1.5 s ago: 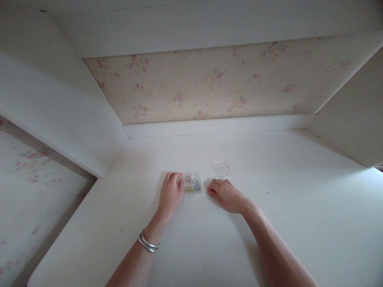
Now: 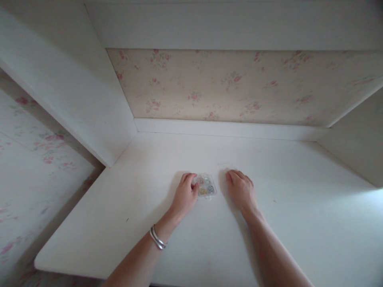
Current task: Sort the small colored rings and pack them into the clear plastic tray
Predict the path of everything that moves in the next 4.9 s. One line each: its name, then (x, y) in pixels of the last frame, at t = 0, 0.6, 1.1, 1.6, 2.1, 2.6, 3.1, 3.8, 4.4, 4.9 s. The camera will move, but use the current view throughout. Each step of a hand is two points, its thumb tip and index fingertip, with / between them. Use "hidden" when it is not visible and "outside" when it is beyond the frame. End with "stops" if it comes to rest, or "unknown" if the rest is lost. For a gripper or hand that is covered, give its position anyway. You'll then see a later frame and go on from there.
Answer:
clear plastic tray with colored rings: (206, 185) (206, 186) (205, 186) (205, 185) (204, 187) (204, 187) (204, 188) (205, 188) (207, 193) (207, 194)
clear plastic lid: (229, 171) (233, 173) (216, 172) (207, 180) (204, 183) (203, 185) (204, 184) (205, 184) (206, 189) (206, 190)
left hand: (197, 183)/(199, 176) (198, 184)/(199, 177) (201, 182)/(199, 173) (207, 194)/(200, 169) (208, 196)/(196, 173) (207, 199)/(198, 176) (208, 198)/(200, 176) (208, 197)/(199, 177) (201, 183)/(201, 183) (200, 183)/(202, 182)
right hand: (230, 175)/(228, 173) (231, 176)/(229, 176) (229, 172)/(224, 175) (220, 177)/(216, 170) (215, 180)/(211, 176) (214, 182)/(209, 178) (215, 181)/(211, 177) (215, 180)/(211, 178) (214, 180)/(213, 186) (213, 181)/(213, 187)

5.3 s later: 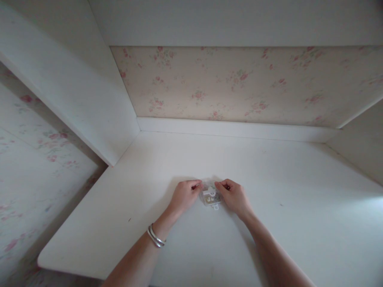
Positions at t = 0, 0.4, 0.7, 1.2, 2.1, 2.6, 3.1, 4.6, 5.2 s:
left hand: (203, 184)/(205, 183) (203, 185)/(206, 182) (207, 189)/(204, 178) (214, 208)/(206, 181) (214, 208)/(206, 182) (212, 210)/(206, 181) (211, 212)/(206, 182) (209, 210)/(207, 189) (210, 205)/(206, 182)
right hand: (217, 182)/(217, 189) (216, 182)/(217, 190) (217, 184)/(216, 184) (217, 197)/(214, 181) (216, 192)/(213, 182) (218, 186)/(215, 181) (219, 187)/(216, 180) (219, 212)/(214, 182) (220, 207)/(214, 181)

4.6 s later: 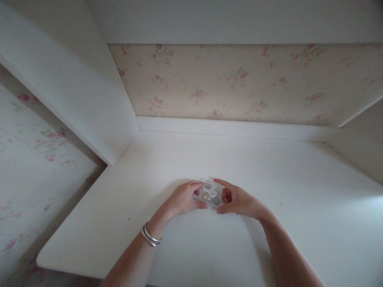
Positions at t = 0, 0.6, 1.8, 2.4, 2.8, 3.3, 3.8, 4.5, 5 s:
clear plastic tray with colored rings: (209, 195) (210, 193) (211, 179) (211, 181) (207, 190) (208, 195) (210, 199) (212, 184) (210, 180)
clear plastic lid: (210, 192) (211, 189) (211, 178) (211, 179) (207, 187) (209, 194) (210, 199) (212, 182) (210, 178)
left hand: (208, 209)/(207, 189) (210, 204)/(205, 181) (209, 188)/(209, 188) (209, 187)/(207, 190) (197, 174)/(197, 187) (202, 178)/(199, 191) (205, 182)/(200, 195) (206, 184)/(202, 201) (206, 182)/(205, 196)
right hand: (218, 212)/(213, 181) (219, 207)/(214, 180) (217, 186)/(215, 192) (217, 188)/(215, 193) (214, 196)/(213, 201) (221, 183)/(215, 194) (219, 182)/(218, 197) (220, 180)/(216, 193) (219, 180)/(214, 191)

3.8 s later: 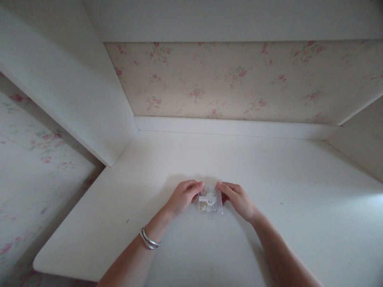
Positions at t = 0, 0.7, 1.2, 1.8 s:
clear plastic tray with colored rings: (210, 200) (211, 184) stops
clear plastic lid: (210, 199) (211, 182) stops
right hand: (219, 183)/(218, 197) (219, 180)/(216, 193) (219, 181)/(214, 191) (215, 188)/(212, 190)

